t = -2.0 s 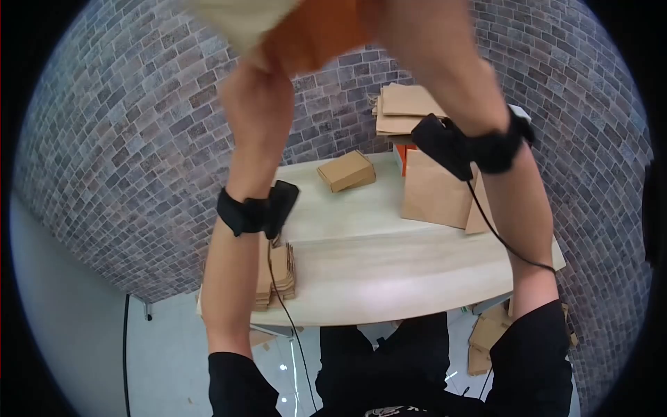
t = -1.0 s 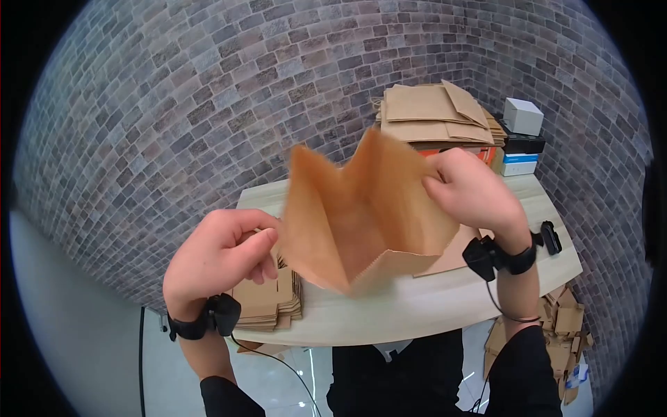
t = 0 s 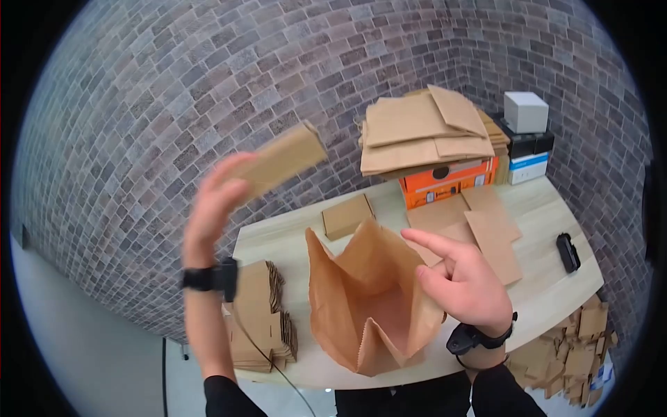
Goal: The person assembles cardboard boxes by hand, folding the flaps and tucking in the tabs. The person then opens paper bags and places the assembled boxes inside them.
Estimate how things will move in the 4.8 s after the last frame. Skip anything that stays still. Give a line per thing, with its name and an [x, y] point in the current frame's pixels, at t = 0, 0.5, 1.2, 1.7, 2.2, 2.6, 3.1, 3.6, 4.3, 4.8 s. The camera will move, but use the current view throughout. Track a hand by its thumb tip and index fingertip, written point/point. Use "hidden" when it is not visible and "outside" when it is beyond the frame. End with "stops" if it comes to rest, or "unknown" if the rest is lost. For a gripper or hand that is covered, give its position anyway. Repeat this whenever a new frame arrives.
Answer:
open brown paper bag: [373, 297] [360, 305] [364, 296] [417, 290] [390, 320] [385, 305] [377, 314] [388, 298] [320, 243] [237, 192]
small closed cardboard box: [273, 165] [295, 282] [371, 310] [392, 320] [388, 315] [385, 318] [377, 328] [386, 323] hidden hidden
small closed cardboard box: [347, 216] [347, 216] [347, 216] [350, 214] [349, 218] [253, 192] [348, 276] [381, 297] hidden hidden
left hand: [243, 184]/[253, 158] [283, 268]/[271, 257] [350, 224]/[328, 217] [349, 241]/[342, 213] [335, 235]/[334, 213] [143, 187]/[201, 182] [333, 252]/[303, 247] [360, 336]/[353, 291] [244, 219]/[244, 202] [199, 187]/[194, 184]
right hand: [422, 275]/[410, 240] [435, 275]/[413, 241] [433, 272]/[412, 242] [465, 264]/[441, 230] [454, 274]/[429, 240] [436, 275]/[411, 238] [446, 282]/[421, 245] [451, 280]/[426, 244] [408, 262]/[403, 230] [415, 249]/[409, 229]

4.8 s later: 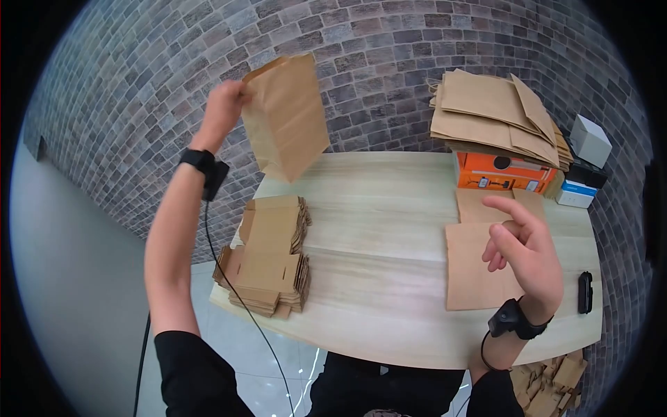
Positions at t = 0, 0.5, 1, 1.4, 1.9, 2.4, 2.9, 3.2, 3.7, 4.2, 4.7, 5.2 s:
open brown paper bag: [286, 117] [276, 143] stops
flat brown paper bag: [482, 267] [482, 267] [496, 265] [504, 263] [502, 222] [502, 242] [517, 79] [490, 99] stops
flat brown paper bag: [488, 206] [488, 206] [488, 206] [488, 206] [488, 206] [494, 283] [519, 145] [495, 132] hidden hidden hidden hidden
foldable cardboard mailer box: [265, 252] [265, 252] [265, 252] [265, 252] [265, 252] [265, 252] [265, 252] [265, 252] [265, 252] [265, 252] [268, 251] [294, 237]
left hand: [249, 100]/[244, 95] [242, 137]/[233, 125] [221, 266]/[225, 263] [426, 306]/[427, 296] [452, 234]/[439, 229] [462, 246]/[458, 254] [461, 80]/[445, 64] [469, 125]/[458, 115] [271, 161]/[270, 169] [242, 226]/[238, 226] [249, 223]/[246, 221] [269, 180]/[272, 179]
right hand: [493, 229]/[485, 205] [513, 202]/[506, 195] [526, 281]/[542, 266] [549, 284]/[567, 260] [551, 222]/[558, 220] [535, 258]/[548, 248] [590, 109]/[595, 94] [528, 121]/[526, 120] [516, 204]/[509, 201] [481, 240]/[476, 237] [477, 243]/[471, 240] [475, 245]/[469, 243]

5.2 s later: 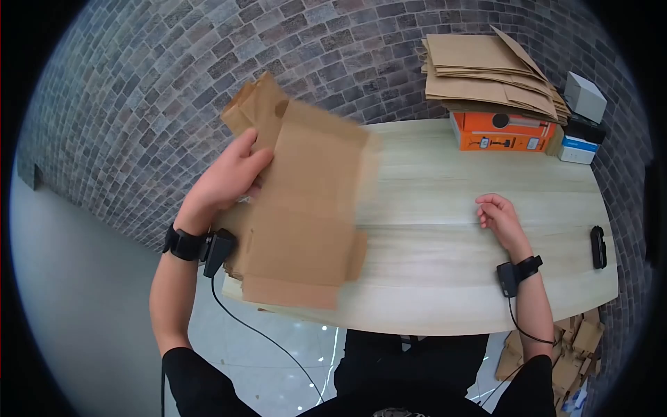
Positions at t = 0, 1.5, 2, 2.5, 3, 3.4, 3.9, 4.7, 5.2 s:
foldable cardboard mailer box: [302, 203] [452, 224] [447, 217] [441, 215] [440, 226] [438, 228] [439, 227] stops
left hand: [271, 150]/[273, 150] [419, 222]/[425, 210] [415, 223]/[418, 203] [414, 207]/[406, 185] [415, 213]/[406, 192] [411, 224]/[408, 189] [418, 223]/[404, 183] [405, 217]/[417, 192] [413, 209]/[419, 194]
right hand: [485, 203]/[479, 201] [478, 220]/[468, 200] [477, 224]/[468, 212] [471, 228]/[466, 192] [464, 226]/[466, 202] [478, 214]/[473, 190] [481, 208]/[473, 199] [481, 207]/[476, 202] [479, 209]/[470, 193]

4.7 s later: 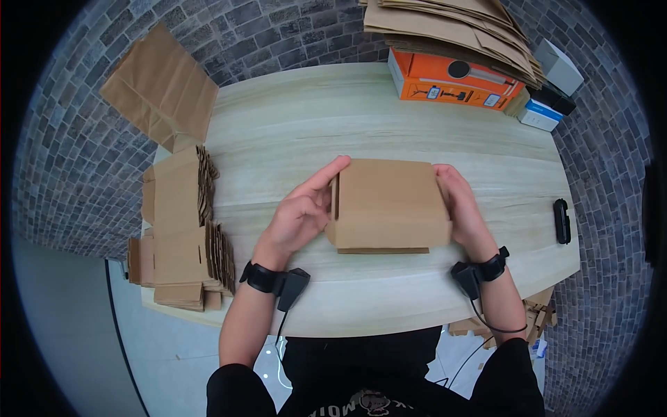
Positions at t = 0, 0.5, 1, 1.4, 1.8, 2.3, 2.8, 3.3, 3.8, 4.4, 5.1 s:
foldable cardboard mailer box: [388, 203] [385, 204] [383, 211] [380, 208] [377, 212] [399, 182] [399, 183] [402, 184] [397, 194] [410, 205] [401, 203]
left hand: [331, 198]/[347, 159] [343, 186]/[350, 160] [346, 193]/[351, 159] [324, 172]/[345, 161] [300, 164]/[348, 175] [363, 207]/[334, 149] [354, 209]/[327, 147] [363, 214]/[343, 152] [364, 205]/[339, 154] [385, 224]/[348, 158] [368, 212]/[339, 150]
right hand: [438, 177]/[429, 169] [436, 181]/[421, 157] [420, 196]/[413, 165] [432, 227]/[425, 153] [431, 284]/[424, 161] [428, 197]/[423, 169] [451, 178]/[426, 162] [451, 178]/[442, 142] [436, 193]/[441, 150] [470, 179]/[439, 177] [442, 192]/[445, 149]

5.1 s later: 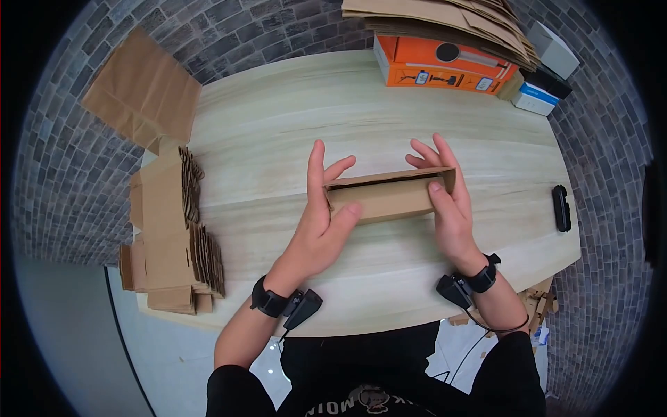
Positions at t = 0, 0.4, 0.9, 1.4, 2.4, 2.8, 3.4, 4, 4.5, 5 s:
foldable cardboard mailer box: [388, 196] [387, 196] [390, 193] [388, 192] [390, 191] [389, 196] [304, 93] [309, 96] [309, 96] [312, 101]
left hand: [352, 208]/[318, 142] [347, 205]/[329, 144] [349, 204]/[323, 144] [344, 197]/[326, 143] [336, 198]/[347, 181] [346, 219]/[358, 186] [284, 150]/[290, 115] [289, 183]/[290, 160] [294, 126]/[256, 106] [300, 135]/[283, 108]
right hand: [432, 182]/[434, 136] [435, 182]/[434, 138] [443, 179]/[447, 132] [436, 175]/[428, 133] [457, 184]/[434, 174] [446, 191]/[411, 167] [452, 150]/[436, 133] [431, 156]/[424, 148] [355, 73]/[357, 65] [325, 69]/[326, 70]

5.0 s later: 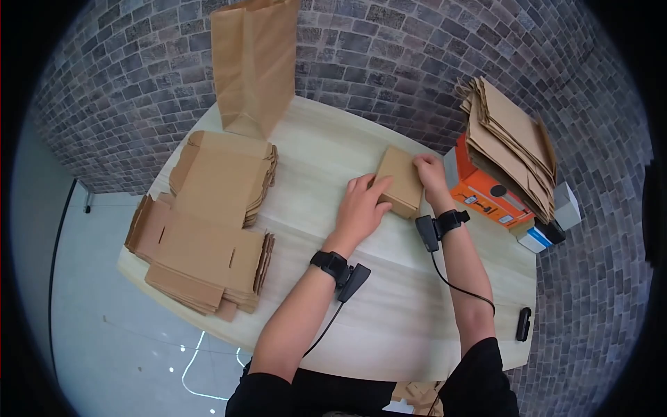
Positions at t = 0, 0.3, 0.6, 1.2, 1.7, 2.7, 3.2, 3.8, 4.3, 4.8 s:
foldable cardboard mailer box: [400, 181] [417, 190] [448, 219] [446, 225] [444, 228] [435, 207] [380, 160] stops
flat cardboard box blank: [205, 221] [205, 221] [205, 221] [205, 221] [205, 221] [205, 221] [205, 221] [205, 221] [203, 219] [233, 134]
left hand: [387, 206]/[388, 178] [401, 191]/[400, 178] [420, 206]/[421, 209] [436, 230]/[448, 219] [446, 233]/[442, 223] [420, 216]/[428, 193] [372, 198]/[391, 175] [220, 190]/[219, 188] [148, 230]/[139, 225] [108, 137]/[133, 81]
right hand: [416, 160]/[412, 158] [445, 170]/[440, 166] [474, 216]/[474, 204] [477, 225]/[475, 204] [474, 224]/[470, 211] [472, 231]/[473, 210] [468, 228]/[464, 219] [467, 227]/[462, 222] [466, 227]/[462, 222] [463, 235]/[457, 233]

